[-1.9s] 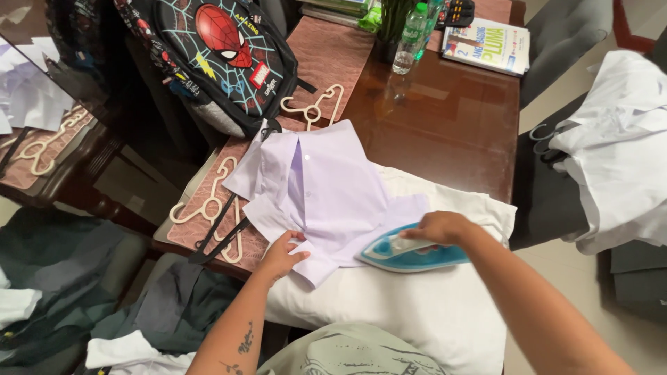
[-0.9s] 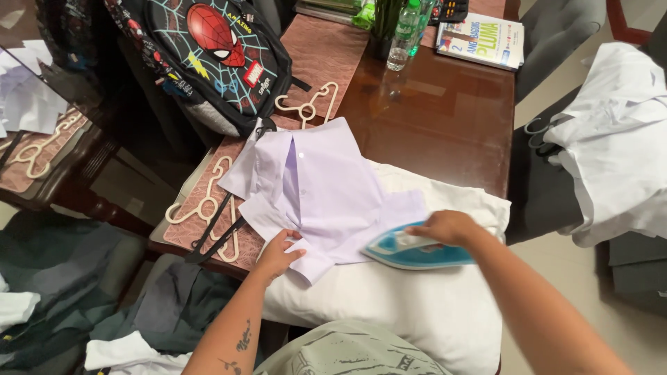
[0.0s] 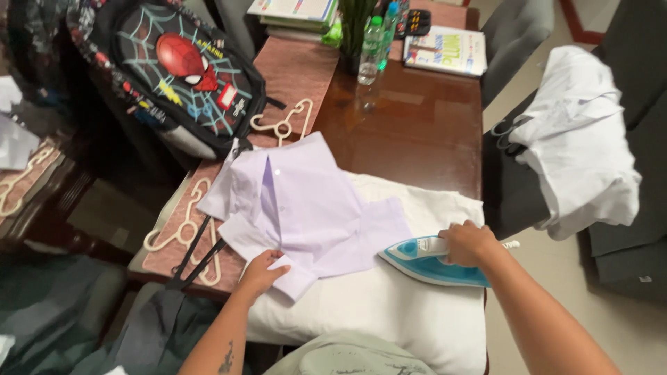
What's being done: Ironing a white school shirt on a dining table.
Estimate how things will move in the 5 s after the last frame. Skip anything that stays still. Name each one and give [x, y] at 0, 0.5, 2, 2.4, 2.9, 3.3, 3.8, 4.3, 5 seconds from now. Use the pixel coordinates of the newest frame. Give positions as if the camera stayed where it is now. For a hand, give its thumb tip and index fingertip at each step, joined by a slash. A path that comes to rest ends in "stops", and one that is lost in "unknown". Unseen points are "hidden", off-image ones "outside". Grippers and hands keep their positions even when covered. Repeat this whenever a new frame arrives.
blue and white steam iron: [436, 262] [455, 147] [448, 166] stops
pale lavender-white school shirt: [302, 214] [309, 212] [322, 191] [315, 237] [320, 244] [319, 241] [314, 239] [368, 208] [277, 204]
left hand: [288, 268]/[282, 257] [288, 270]/[273, 251] [277, 196]/[276, 195] [340, 322]/[344, 317] [263, 260]/[230, 256] [272, 248]/[229, 254] [244, 240]/[232, 244] [326, 265]/[288, 189] [293, 189]/[281, 186]
right hand: [443, 266]/[439, 239] [439, 175]/[448, 158] [397, 167]/[390, 170] [440, 238]/[437, 234] [426, 275]/[441, 260] [396, 272]/[420, 248] [399, 272]/[397, 258] [462, 156]/[436, 152] [392, 204]/[382, 203]

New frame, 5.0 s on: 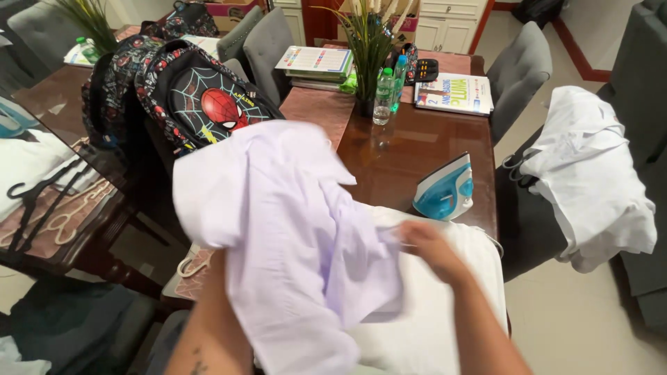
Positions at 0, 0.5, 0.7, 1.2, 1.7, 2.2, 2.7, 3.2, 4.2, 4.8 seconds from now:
pale lavender-white school shirt: [292, 234] [328, 266] [329, 271] [344, 239] [329, 236] [324, 205] [324, 146] [354, 256] [363, 288] [363, 284]
left hand: [307, 220]/[297, 218] [278, 268]/[272, 271] [276, 290]/[261, 285] [263, 284]/[268, 286] [300, 287]/[312, 289] [323, 218]/[332, 215] [215, 104]/[229, 93] [279, 266]/[288, 264] [281, 317]/[259, 302] [280, 281]/[275, 288]
right hand: [400, 235]/[392, 234] [379, 291]/[396, 249] [369, 306]/[377, 264] [398, 196]/[409, 177] [392, 273]/[399, 269] [443, 193]/[426, 196] [446, 123]/[438, 115] [463, 294]/[461, 301] [456, 339]/[477, 349] [450, 300]/[466, 294]

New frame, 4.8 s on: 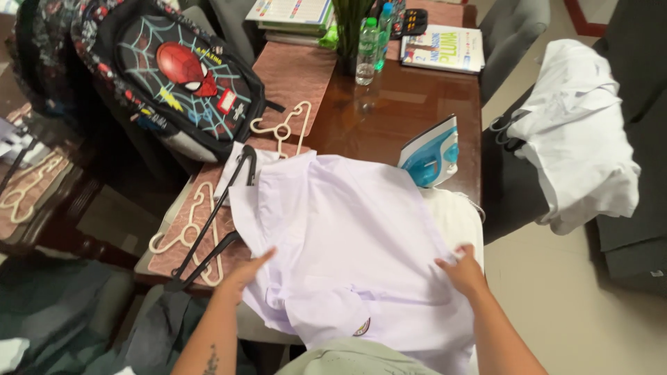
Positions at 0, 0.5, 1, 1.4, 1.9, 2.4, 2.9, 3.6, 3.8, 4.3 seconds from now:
blue and white steam iron: [430, 155] [430, 155] [430, 155] [430, 155] [433, 122] [415, 240] [295, 278] [404, 276] [362, 276] [283, 290]
pale lavender-white school shirt: [354, 250] [353, 255] [347, 260] [351, 247] [342, 248] [343, 253] [334, 240] [339, 253] [337, 251] [331, 242]
left hand: [270, 251]/[265, 257] [276, 270]/[263, 272] [271, 304]/[262, 276] [268, 276]/[248, 277] [270, 271]/[260, 274] [263, 267]/[254, 278] [250, 262]/[238, 264] [255, 276]/[242, 279] [250, 275]/[240, 281] [234, 274]/[234, 275]
right hand: [439, 262]/[454, 256] [437, 288]/[443, 260] [446, 324]/[442, 301] [446, 216]/[458, 202] [442, 155]/[449, 148] [435, 232]/[433, 242] [302, 266]/[314, 270] [423, 253]/[439, 273] [379, 256]/[401, 276] [304, 269]/[330, 281]

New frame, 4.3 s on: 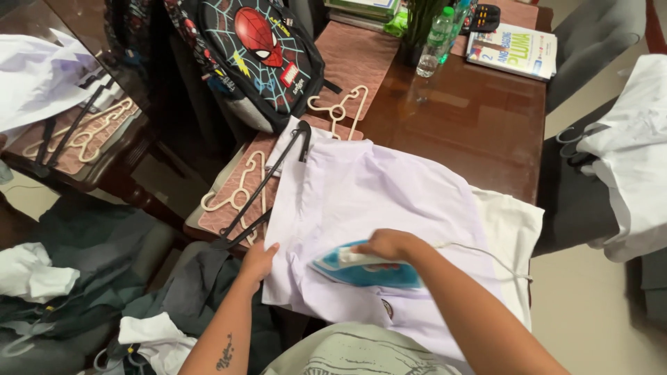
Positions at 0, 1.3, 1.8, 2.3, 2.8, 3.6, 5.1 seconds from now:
blue and white steam iron: [365, 267] [369, 271] [347, 258] [363, 262] [371, 259] [366, 266] [485, 285]
pale lavender-white school shirt: [375, 229] [379, 231] [368, 228] [370, 230] [368, 229] [369, 229] [385, 244]
left hand: [278, 244]/[276, 246] [287, 231]/[284, 235] [275, 224]/[270, 221] [276, 224]/[276, 230] [273, 227]/[276, 228] [280, 231]/[281, 233] [307, 241]/[288, 241]
right hand: [354, 251]/[377, 267] [360, 251]/[380, 275] [341, 232]/[363, 257] [354, 234]/[371, 260] [366, 227]/[377, 257] [361, 233]/[373, 262] [481, 259]/[492, 280]

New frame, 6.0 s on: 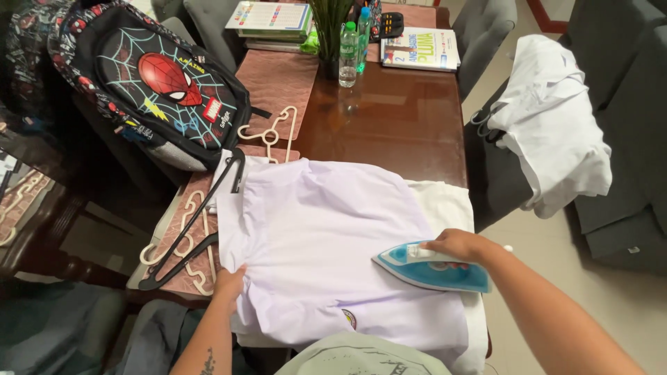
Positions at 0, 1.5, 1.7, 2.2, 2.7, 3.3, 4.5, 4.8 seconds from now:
blue and white steam iron: [432, 268] [303, 241] [294, 239] [423, 256] [430, 265] [421, 247] [420, 238] [417, 267]
pale lavender-white school shirt: [333, 250] [322, 247] [326, 244] [328, 248] [334, 242] [332, 217] [331, 244] [334, 246]
left hand: [245, 265]/[236, 274] [241, 264]/[243, 272] [242, 264]/[246, 269] [241, 261]/[242, 268] [346, 199]/[347, 189] [397, 181]/[398, 182] [249, 257]/[231, 251] [261, 265]/[238, 269]
right hand: [420, 245]/[442, 264] [290, 216]/[316, 235] [282, 214]/[307, 236] [417, 225]/[431, 251] [428, 233]/[439, 259] [419, 230]/[433, 247] [428, 206]/[422, 227] [419, 240]/[418, 255]

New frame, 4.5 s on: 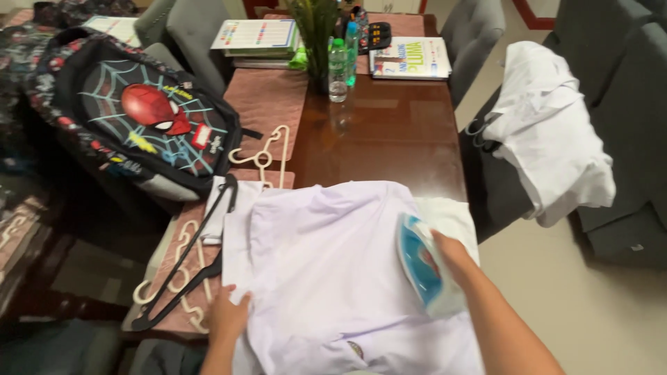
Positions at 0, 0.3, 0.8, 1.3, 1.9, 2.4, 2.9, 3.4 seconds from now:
blue and white steam iron: [425, 265] [424, 298] [340, 305] [444, 293] [392, 295] [409, 297] [331, 310] [430, 288]
left hand: [249, 293]/[231, 287] [262, 301]/[239, 306] [235, 299]/[231, 303] [235, 297]/[231, 304] [233, 293]/[226, 299] [239, 307]/[228, 317] [241, 304]/[236, 302] [258, 297]/[254, 295]
right hand: [431, 231]/[426, 254] [424, 270]/[424, 284] [330, 285]/[349, 301] [435, 269]/[443, 285] [380, 279]/[397, 289] [397, 278]/[415, 292] [319, 296]/[340, 302] [426, 274]/[433, 266]

